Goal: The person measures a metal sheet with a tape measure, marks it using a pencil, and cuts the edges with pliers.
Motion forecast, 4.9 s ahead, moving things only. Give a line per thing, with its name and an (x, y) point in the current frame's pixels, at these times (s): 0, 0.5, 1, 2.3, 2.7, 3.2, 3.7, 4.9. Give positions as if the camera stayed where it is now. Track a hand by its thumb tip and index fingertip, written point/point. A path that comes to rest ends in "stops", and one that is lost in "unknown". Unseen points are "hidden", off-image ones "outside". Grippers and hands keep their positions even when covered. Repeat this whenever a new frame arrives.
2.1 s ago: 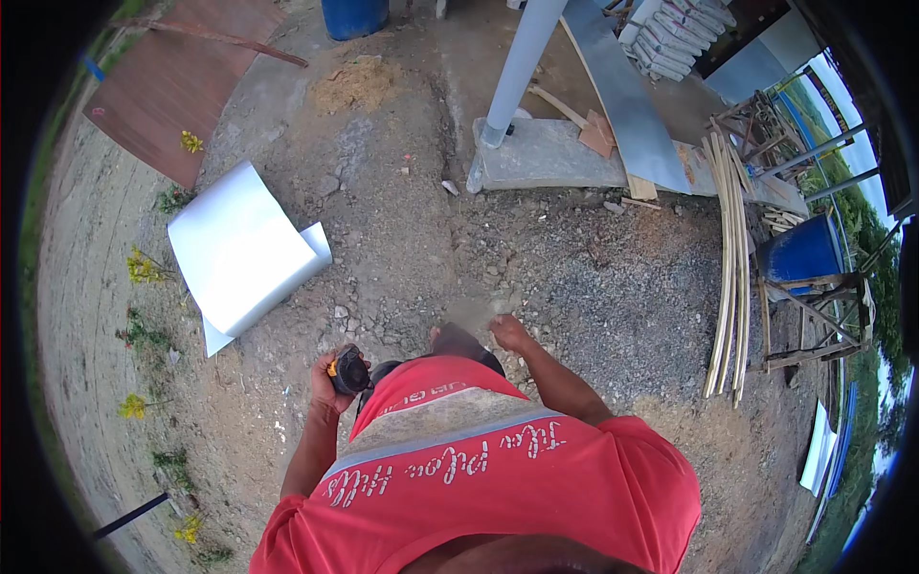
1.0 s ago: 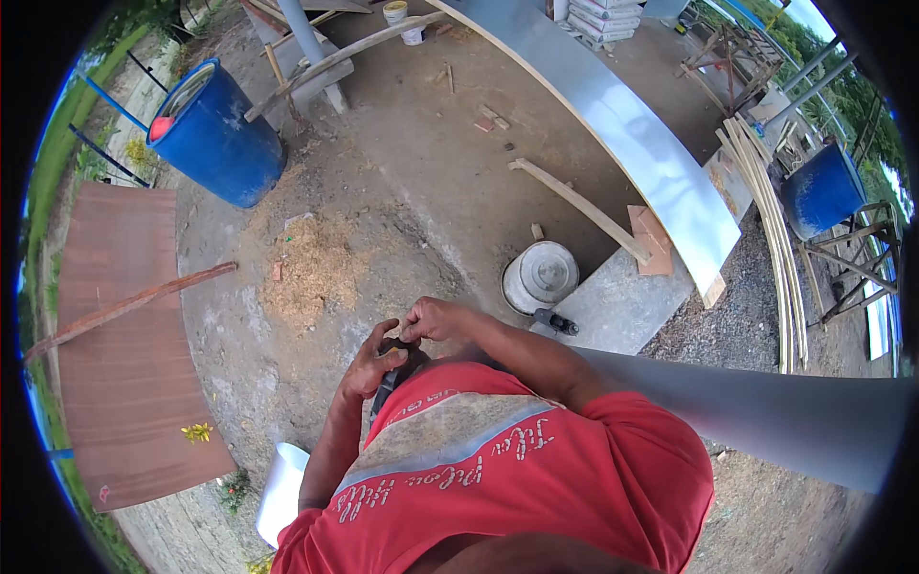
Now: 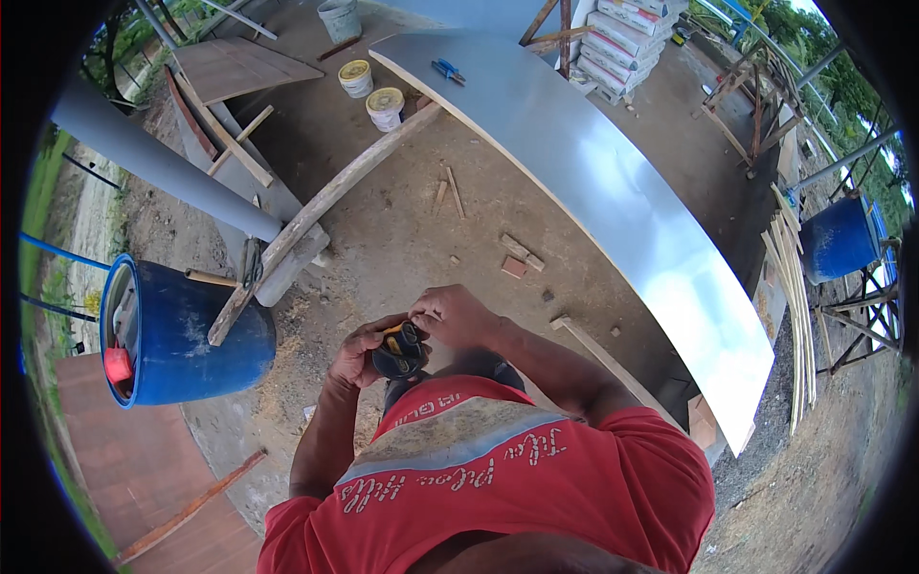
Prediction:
black and yellow tape measure: (401, 350) (371, 172) (292, 78) (320, 76) (307, 81) stops
left hand: (375, 338)/(420, 327) (378, 178)/(383, 162) (296, 104)/(299, 103) (330, 76)/(329, 81) (315, 84)/(315, 88) stops
right hand: (418, 326)/(415, 321) (394, 154)/(396, 153) outside (401, 49)/(411, 46) (395, 55)/(406, 51) stops

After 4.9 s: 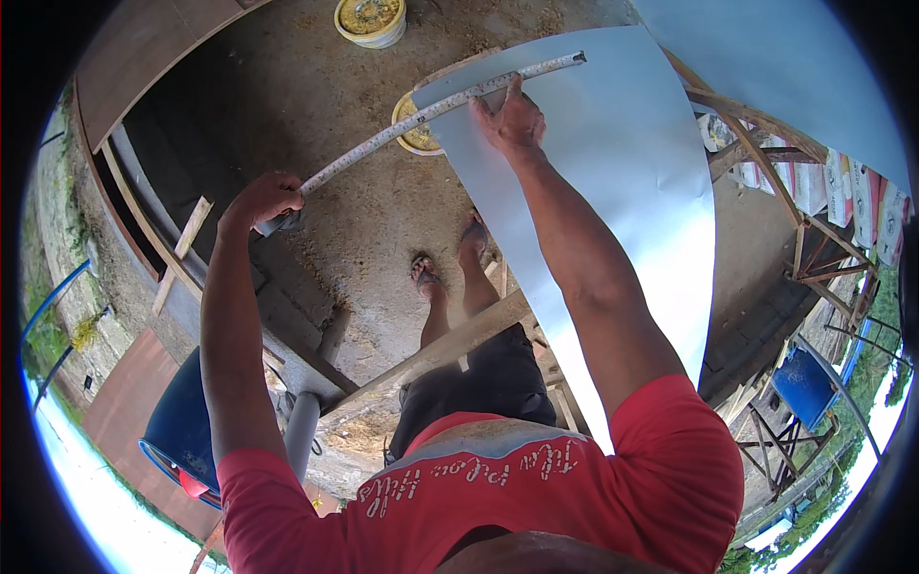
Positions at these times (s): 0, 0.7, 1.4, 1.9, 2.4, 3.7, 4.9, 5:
black and yellow tape measure: (279, 220) (275, 224) (273, 227) (266, 236) (272, 234) (296, 210) (384, 154) (386, 155)
left hand: (297, 206)/(300, 196) (294, 212)/(296, 204) (290, 214)/(295, 203) (280, 224)/(284, 212) (285, 220)/(288, 210) (308, 203)/(310, 180) (405, 139)/(393, 128) (409, 142)/(399, 130)

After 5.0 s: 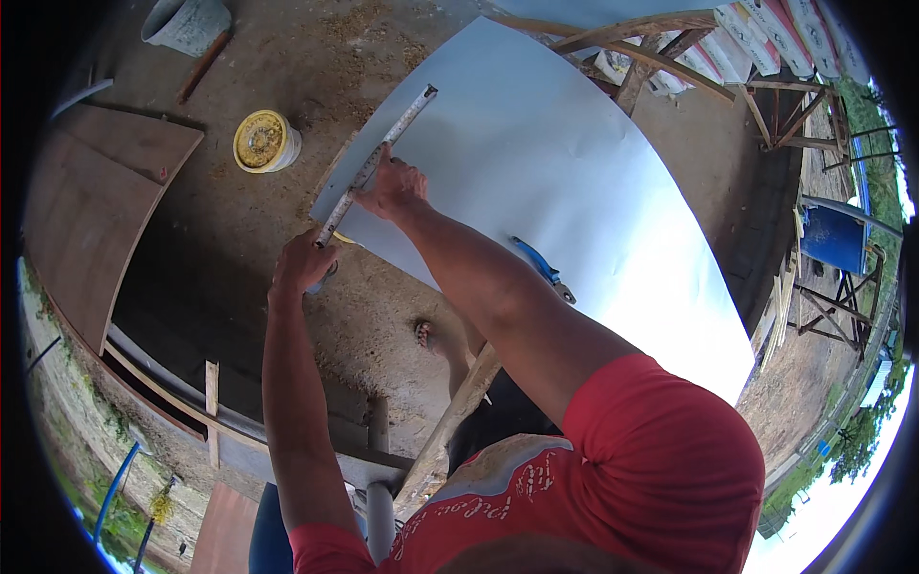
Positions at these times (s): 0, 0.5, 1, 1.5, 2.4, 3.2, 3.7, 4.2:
black and yellow tape measure: (320, 271) (316, 273) (320, 269) (318, 271) (322, 268) (320, 281) (274, 356) (275, 355)
left hand: (332, 251)/(322, 243) (325, 253)/(316, 252) (333, 249)/(323, 244) (327, 249)/(318, 248) (329, 251)/(324, 243) (330, 264)/(319, 255) (286, 351)/(277, 329) (285, 347)/(278, 326)

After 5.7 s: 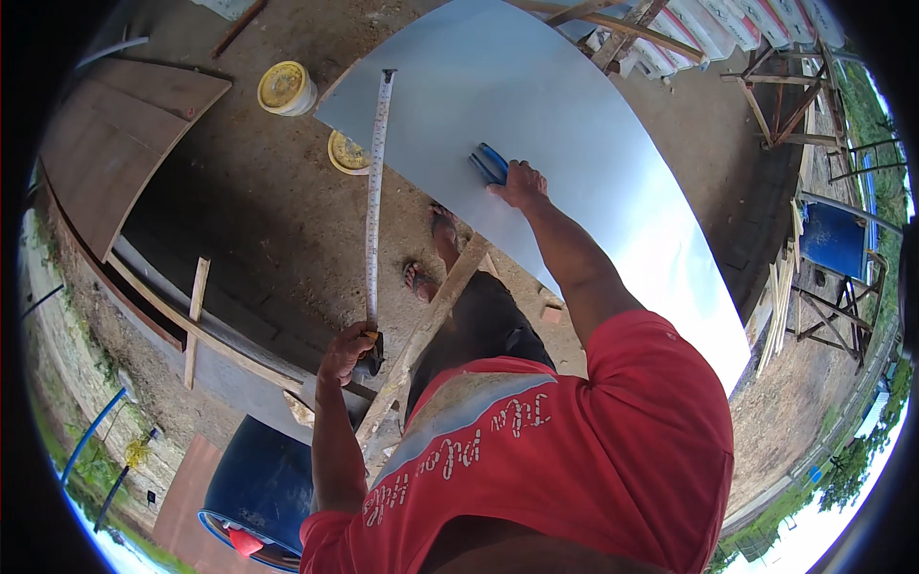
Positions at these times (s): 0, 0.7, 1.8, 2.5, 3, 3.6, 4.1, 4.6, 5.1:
black and yellow tape measure: (369, 352) (393, 441) (385, 456) (375, 496) (347, 437) (238, 375) (263, 382) (252, 382) (252, 381)
left hand: (372, 343)/(377, 329) (380, 422)/(380, 412) (369, 426)/(362, 417) (354, 460)/(352, 454) (344, 372)/(335, 360) (249, 347)/(245, 343) (268, 365)/(273, 381) (246, 365)/(264, 384) (211, 339)/(212, 340)
right hand: (492, 190)/(513, 171) (512, 218)/(535, 202) (560, 265)/(553, 263) (507, 240)/(504, 225) (606, 276)/(595, 270) (542, 308)/(543, 312) (481, 204)/(486, 211) (518, 275)/(517, 270) (513, 274)/(535, 274)

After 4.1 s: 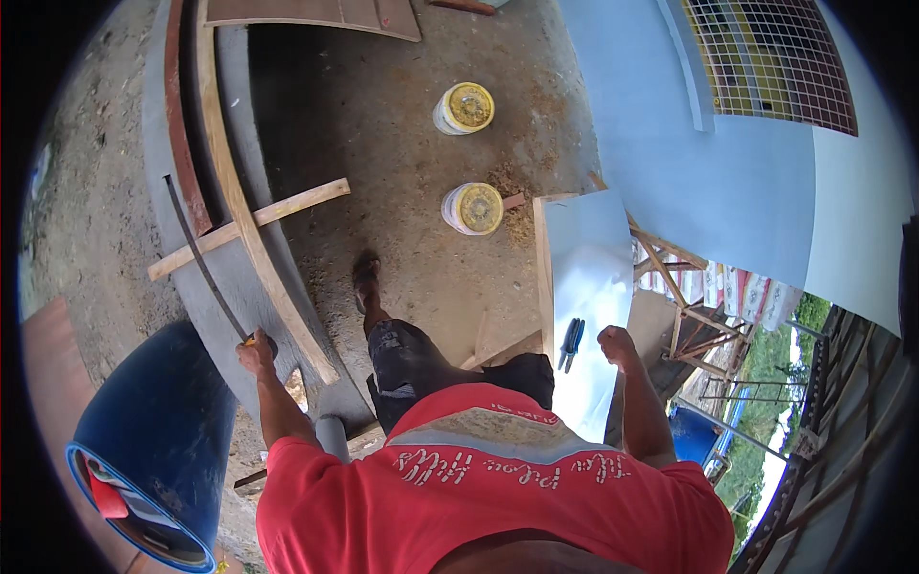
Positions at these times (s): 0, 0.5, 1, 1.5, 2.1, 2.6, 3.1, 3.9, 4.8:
blue-handled pliers: (570, 344) (570, 344) (570, 344) (570, 344) (566, 330) (586, 256) (537, 160) (536, 172) (541, 183)
left hand: (261, 327)/(245, 345) (244, 313)/(233, 342) (250, 262)/(233, 259) (319, 248)/(305, 238) (559, 232)/(563, 220) (555, 234)/(570, 228) (527, 142)/(524, 145) (534, 148)/(522, 167) (539, 167)/(530, 175)
right hand: (602, 338)/(598, 342) (591, 379)/(588, 377) (556, 374)/(563, 379) (552, 361)/(558, 356) (554, 348)/(560, 338) (589, 280)/(597, 274) (540, 223)/(542, 239) (533, 223)/(537, 240) (531, 231)/(538, 245)

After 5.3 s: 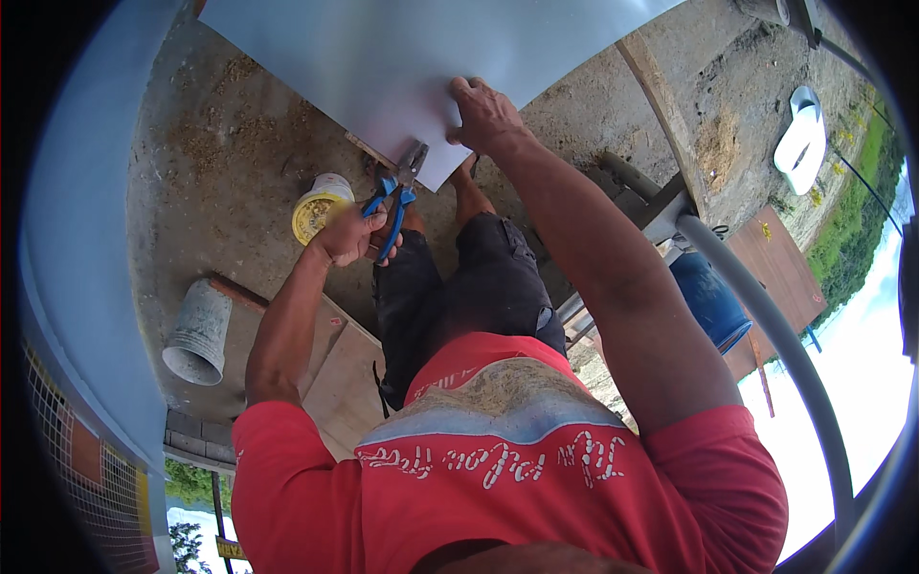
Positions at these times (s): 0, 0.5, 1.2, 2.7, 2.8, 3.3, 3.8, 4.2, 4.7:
blue-handled pliers: (396, 195) (284, 158) (242, 109) (290, 210) (295, 208) (331, 172) (339, 169) (305, 200) (513, 339)
long flat silver metal sheet: (438, 50) (438, 50) outside outside outside outside outside (576, 20) (576, 20)
left hand: (386, 213)/(385, 220) (293, 185)/(307, 176) (283, 91)/(282, 96) (318, 200)/(316, 204) (328, 200)/(324, 204) (370, 168)/(363, 180) (374, 167)/(366, 174) (336, 210)/(337, 212) (495, 375)/(480, 375)
right hand: (453, 136)/(460, 94) (462, 141)/(478, 99) (484, 144)/(481, 138) (635, 76)/(625, 71) (633, 82)/(623, 79) (661, 76)/(652, 79) (659, 90)/(651, 100) (609, 238)/(605, 241) (552, 337)/(556, 309)

